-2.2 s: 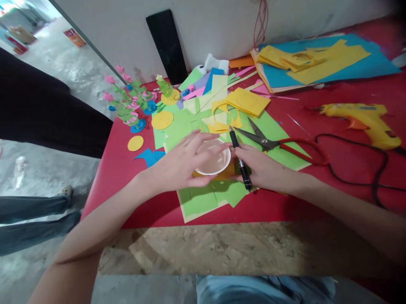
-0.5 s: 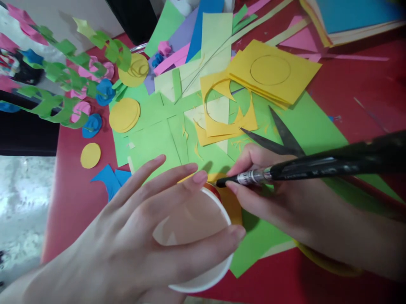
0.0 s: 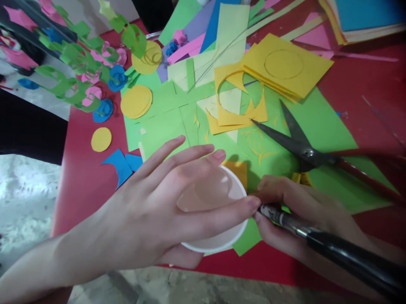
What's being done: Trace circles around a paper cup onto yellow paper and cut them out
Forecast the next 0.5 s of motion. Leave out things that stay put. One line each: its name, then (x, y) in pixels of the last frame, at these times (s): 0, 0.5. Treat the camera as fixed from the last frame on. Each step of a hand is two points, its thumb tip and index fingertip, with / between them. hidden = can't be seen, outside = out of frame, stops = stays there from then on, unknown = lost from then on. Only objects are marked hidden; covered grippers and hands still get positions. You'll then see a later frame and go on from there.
black pen: (330, 247) (292, 289)
right hand: (261, 207)/(261, 213) (259, 233)/(262, 255)

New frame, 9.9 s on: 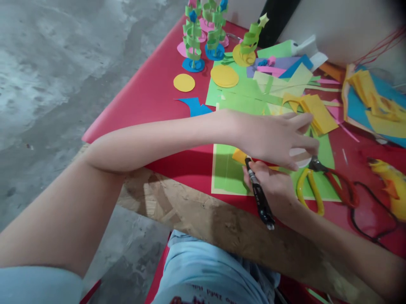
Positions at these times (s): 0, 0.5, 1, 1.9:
red and white paper cup: (299, 157) (299, 159) (301, 158) (326, 76)
black pen: hidden (254, 191) (268, 180) (289, 163)
left hand: (299, 161)/(292, 166) (291, 163)/(290, 167) (303, 163)/(306, 160) (318, 96)/(340, 57)

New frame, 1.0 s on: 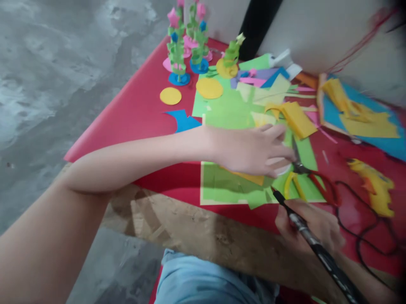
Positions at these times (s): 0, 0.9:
red and white paper cup: (280, 166) (291, 93)
black pen: (255, 187) (274, 169)
left hand: (282, 172)/(286, 168) (287, 111)/(301, 77)

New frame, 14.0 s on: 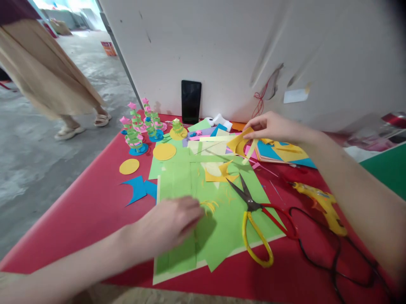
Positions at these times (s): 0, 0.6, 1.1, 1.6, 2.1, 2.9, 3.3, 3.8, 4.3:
folded yellow paper square: (240, 143) (227, 141) (228, 145) (229, 150) (242, 130) (257, 146) (286, 152) (292, 148) (298, 150)
yellow paper scrap with circular hole: (219, 173) (225, 172) (228, 172) (228, 171) (230, 147) (244, 152) (280, 160) (287, 152) (294, 153)
left hand: (202, 204)/(200, 207) (213, 177)/(215, 177) (215, 173)/(221, 174) (217, 172)/(222, 171) (217, 144)/(224, 146) (234, 143)/(241, 149) (269, 156)/(273, 159) (279, 171)/(281, 169) (199, 283)/(219, 275)
right hand: (244, 138)/(242, 139) (231, 138)/(230, 137) (233, 139)/(233, 137) (232, 145)/(232, 142) (242, 134)/(239, 135) (258, 148)/(255, 147) (291, 144)/(288, 143) (305, 145)/(308, 144) (265, 211)/(257, 202)

